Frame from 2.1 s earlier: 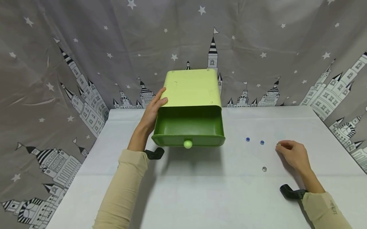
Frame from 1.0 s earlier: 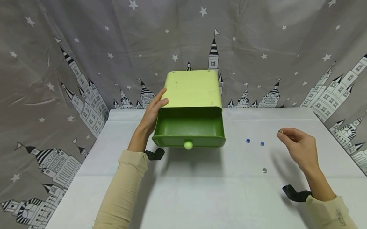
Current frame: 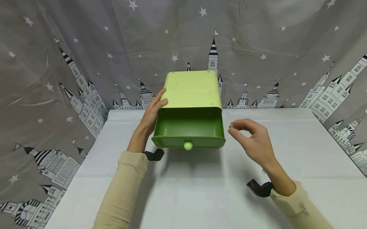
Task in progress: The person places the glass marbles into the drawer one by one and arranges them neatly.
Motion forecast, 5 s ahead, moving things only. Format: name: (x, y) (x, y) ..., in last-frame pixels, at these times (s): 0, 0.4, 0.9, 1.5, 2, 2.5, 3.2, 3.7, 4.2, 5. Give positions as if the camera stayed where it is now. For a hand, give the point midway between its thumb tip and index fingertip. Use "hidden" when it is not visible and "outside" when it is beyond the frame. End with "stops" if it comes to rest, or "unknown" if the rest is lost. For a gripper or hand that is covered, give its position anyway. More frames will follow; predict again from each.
greenish glass marble: (231, 127) (214, 124) (201, 122) hidden hidden hidden hidden hidden hidden hidden
right hand: (223, 128) (205, 126) (192, 124) (191, 121) (193, 121) (200, 122) (227, 126) (251, 128) (256, 130) (256, 133)

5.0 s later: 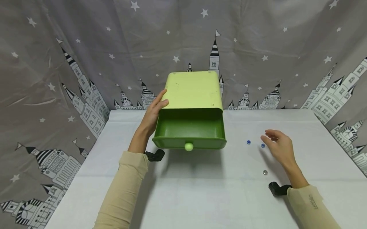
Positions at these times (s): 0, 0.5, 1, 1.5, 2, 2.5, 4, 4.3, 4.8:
blue glass marble: (263, 146) (263, 146) (263, 145) (263, 145) (263, 146) (263, 145) (264, 138) (262, 137) (256, 134)
right hand: (257, 134) (256, 137) (256, 143) (256, 145) (256, 146) (256, 146) (257, 139) (254, 137) (248, 135)

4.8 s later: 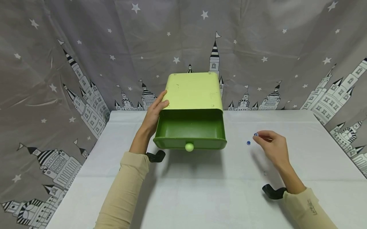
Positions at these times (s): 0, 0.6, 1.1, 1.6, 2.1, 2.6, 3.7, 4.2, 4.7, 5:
blue glass marble: (256, 135) (247, 135) (240, 135) (235, 133) (229, 131) (224, 129) hidden hidden hidden hidden
right hand: (248, 135) (239, 136) (233, 137) (227, 135) (221, 133) (216, 130) (213, 128) (221, 128) (234, 130) (240, 133)

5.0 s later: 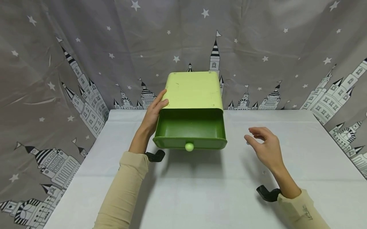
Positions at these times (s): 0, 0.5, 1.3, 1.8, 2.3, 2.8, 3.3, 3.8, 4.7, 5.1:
blue glass marble: hidden (248, 143) (248, 142) (248, 142) (248, 142) (248, 142) (248, 142) (249, 142) (247, 135) (242, 131)
right hand: (240, 133) (241, 134) (242, 140) (242, 142) (242, 143) (242, 142) (243, 143) (243, 142) (239, 135) (233, 131)

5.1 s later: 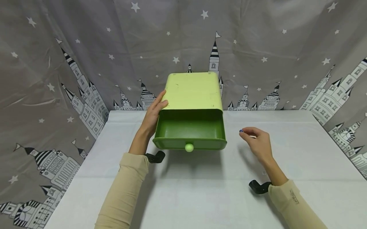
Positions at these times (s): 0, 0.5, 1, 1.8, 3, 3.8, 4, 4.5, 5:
blue glass marble: (241, 131) (233, 127) (224, 124) (204, 127) hidden hidden hidden hidden hidden
right hand: (233, 132) (226, 128) (217, 125) (198, 122) (220, 128) (259, 151) (261, 154) (257, 161) (255, 164)

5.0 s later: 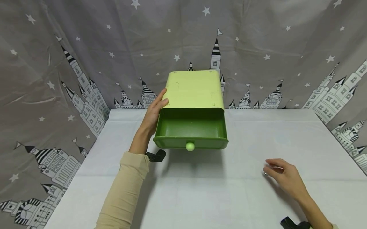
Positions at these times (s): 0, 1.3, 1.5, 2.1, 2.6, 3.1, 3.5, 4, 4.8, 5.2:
clear gray glass marble: (265, 173) (265, 173) (266, 172) (266, 170) (266, 169) (267, 169) (268, 166) (268, 161) (267, 151) (266, 149)
right hand: (257, 164) (255, 170) (256, 171) (256, 170) (257, 168) (258, 167) (259, 165) (258, 160) (257, 150) (256, 149)

